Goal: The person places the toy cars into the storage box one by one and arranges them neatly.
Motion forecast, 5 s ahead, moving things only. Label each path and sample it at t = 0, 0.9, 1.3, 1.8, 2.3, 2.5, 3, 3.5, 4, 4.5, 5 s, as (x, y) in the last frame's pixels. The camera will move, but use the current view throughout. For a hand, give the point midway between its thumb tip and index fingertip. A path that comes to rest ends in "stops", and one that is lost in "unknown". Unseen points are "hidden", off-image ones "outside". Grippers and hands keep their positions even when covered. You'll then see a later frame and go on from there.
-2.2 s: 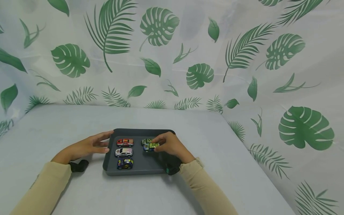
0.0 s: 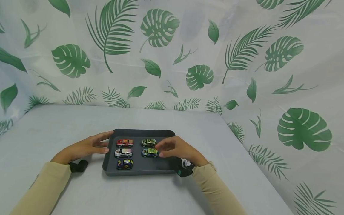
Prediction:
right hand: (164, 151) (176, 152) (182, 153) (191, 155) (197, 155) (199, 156) (198, 161) (198, 163) (198, 163) (198, 160) (196, 158)

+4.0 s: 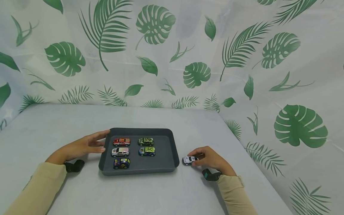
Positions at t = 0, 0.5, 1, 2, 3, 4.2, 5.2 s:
white and black toy car: (190, 160) (190, 157) (187, 156) (180, 156) (167, 155) (152, 158) (146, 161)
right hand: (196, 161) (196, 158) (193, 157) (185, 156) (173, 154) (158, 158) (152, 160)

